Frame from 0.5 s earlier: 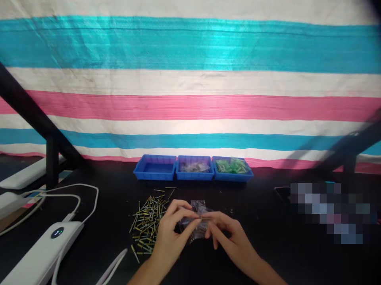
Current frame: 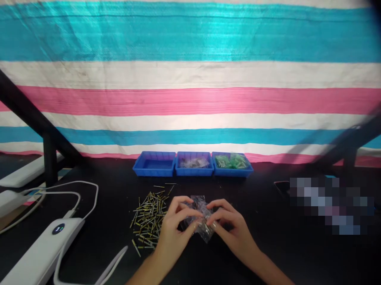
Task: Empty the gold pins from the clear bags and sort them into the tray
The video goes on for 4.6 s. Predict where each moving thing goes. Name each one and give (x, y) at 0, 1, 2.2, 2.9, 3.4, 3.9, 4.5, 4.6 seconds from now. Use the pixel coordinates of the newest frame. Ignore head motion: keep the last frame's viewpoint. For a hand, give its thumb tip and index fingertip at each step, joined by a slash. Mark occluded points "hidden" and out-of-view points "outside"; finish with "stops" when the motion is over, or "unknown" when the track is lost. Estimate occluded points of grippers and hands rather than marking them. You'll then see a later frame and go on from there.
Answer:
small clear bag of pins: hidden hidden (206, 215) (204, 213) (204, 216) (203, 216) (209, 203) (209, 199)
left hand: (197, 220)/(202, 219) (190, 213)/(195, 205) (195, 218)/(196, 212) (197, 217)/(198, 207) (198, 219)/(204, 221) (195, 216)/(200, 214) (193, 212)/(200, 212) (193, 213)/(199, 212)
right hand: (211, 223)/(207, 227) (211, 180)/(209, 173) (209, 223)/(210, 209) (212, 209)/(208, 210) (210, 221)/(208, 227) (212, 218)/(208, 229) (215, 198)/(212, 198) (214, 194)/(210, 194)

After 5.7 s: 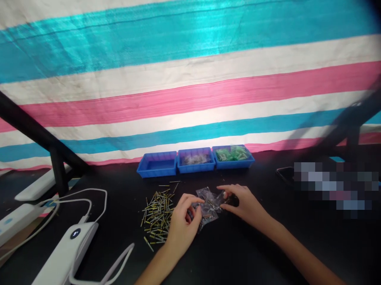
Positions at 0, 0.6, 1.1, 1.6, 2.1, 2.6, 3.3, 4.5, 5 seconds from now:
small clear bag of pins: (219, 202) (212, 211) (213, 212) (212, 212) (209, 206) (203, 175) hidden hidden hidden
left hand: (200, 207)/(205, 205) (210, 214)/(209, 213) (207, 213)/(209, 213) (206, 214)/(210, 212) (202, 207)/(203, 199) (194, 204)/(195, 194) (197, 207)/(199, 198) (197, 207)/(200, 201) (199, 205)/(199, 197)
right hand: (224, 205)/(218, 190) (215, 211)/(213, 207) (219, 212)/(217, 219) (218, 211)/(216, 217) (216, 205)/(214, 203) (209, 172)/(205, 171) (205, 185)/(202, 177) (206, 205)/(205, 191) (212, 207)/(207, 194)

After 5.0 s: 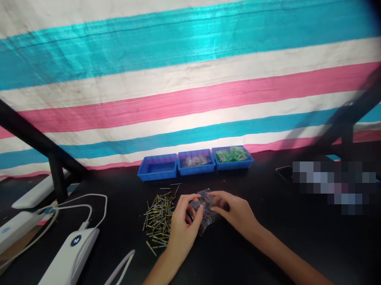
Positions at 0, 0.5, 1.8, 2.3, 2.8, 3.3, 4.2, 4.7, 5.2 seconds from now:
small clear bag of pins: (207, 202) (208, 214) (206, 211) (194, 169) hidden hidden hidden hidden hidden
small clear bag of pins: hidden hidden hidden hidden hidden (211, 199) (205, 196) (207, 212) (188, 160)
left hand: (201, 207)/(201, 198) (204, 211)/(207, 209) (202, 207)/(203, 212) (203, 208)/(207, 214) (197, 207)/(202, 210) (201, 210)/(206, 220) (201, 205)/(197, 194) (206, 212)/(206, 215) (193, 203)/(190, 192)
right hand: (214, 209)/(209, 196) (214, 212)/(210, 216) (211, 211)/(210, 211) (200, 168)/(196, 171) (200, 190)/(199, 185) (211, 208)/(207, 192) (212, 200)/(208, 194) (211, 209)/(207, 211) (192, 159)/(193, 150)

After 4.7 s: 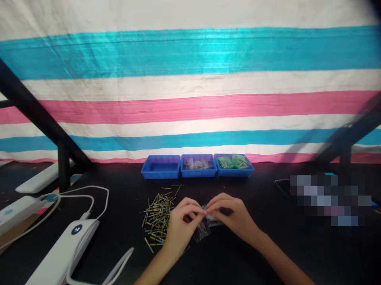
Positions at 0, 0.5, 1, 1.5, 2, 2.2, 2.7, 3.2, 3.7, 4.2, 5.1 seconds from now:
small clear bag of pins: (207, 214) (192, 162) hidden hidden hidden hidden hidden hidden hidden hidden hidden
small clear bag of pins: hidden (202, 212) (201, 209) (205, 212) (197, 168) (190, 165) hidden hidden hidden hidden hidden
small clear bag of pins: (215, 221) (215, 221) (215, 221) (215, 221) (215, 221) (215, 221) (218, 217) (211, 211) (208, 191) hidden hidden
small clear bag of pins: (202, 230) (202, 230) (202, 230) (202, 230) (202, 230) (202, 230) (202, 230) (202, 230) (202, 230) (202, 230) (205, 214)
left hand: (205, 214)/(206, 217) (194, 204)/(192, 194) (189, 199)/(189, 194) (204, 213)/(205, 211) (187, 198)/(185, 187) (186, 199)/(185, 188) (204, 217)/(197, 234) (207, 215)/(207, 213) (202, 208)/(205, 209) (195, 204)/(198, 201) (208, 217)/(207, 217)
right hand: (211, 212)/(207, 213) (197, 162)/(197, 154) (205, 218)/(201, 201) (207, 209)/(204, 210) (203, 169)/(202, 169) (198, 170)/(197, 162) (223, 227)/(220, 211) (211, 215)/(208, 214) (214, 195)/(209, 193) (204, 185)/(201, 179) (205, 218)/(205, 215)

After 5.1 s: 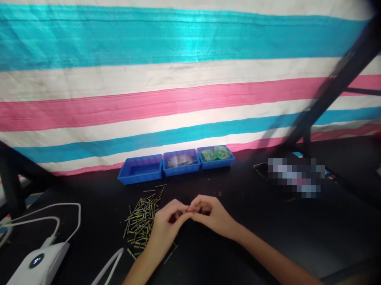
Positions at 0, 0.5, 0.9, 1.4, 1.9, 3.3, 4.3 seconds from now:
small clear bag of pins: (190, 211) (192, 208) (191, 204) (186, 165) hidden hidden hidden
pile of gold pins: (142, 222) (142, 222) (142, 222) (142, 222) (149, 233) (183, 208) (189, 208)
left hand: (192, 213)/(192, 214) (186, 210)/(191, 215) (182, 204)/(183, 199) (142, 191)/(141, 185) (145, 205)/(146, 192) (208, 218)/(203, 186) (186, 202)/(176, 186)
right hand: (189, 215)/(189, 212) (196, 207)/(195, 216) (197, 199)/(196, 198) (192, 163)/(190, 164) (204, 185)/(198, 174) (208, 203)/(203, 201) (207, 208)/(201, 209)

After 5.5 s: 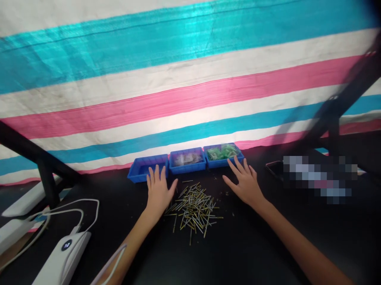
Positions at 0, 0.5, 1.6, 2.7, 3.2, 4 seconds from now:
single gold pin: hidden hidden (214, 194) (208, 206) (180, 188) (175, 192)
left hand: (175, 179)/(164, 166) (187, 210)/(186, 186) (179, 186)/(170, 170) (207, 210)/(208, 211) (157, 186)/(156, 179) (166, 192)/(166, 185)
right hand: (226, 177)/(228, 160) (214, 210)/(207, 184) (216, 192)/(215, 191) (211, 205)/(212, 209) (181, 180)/(179, 179) (180, 193)/(178, 192)

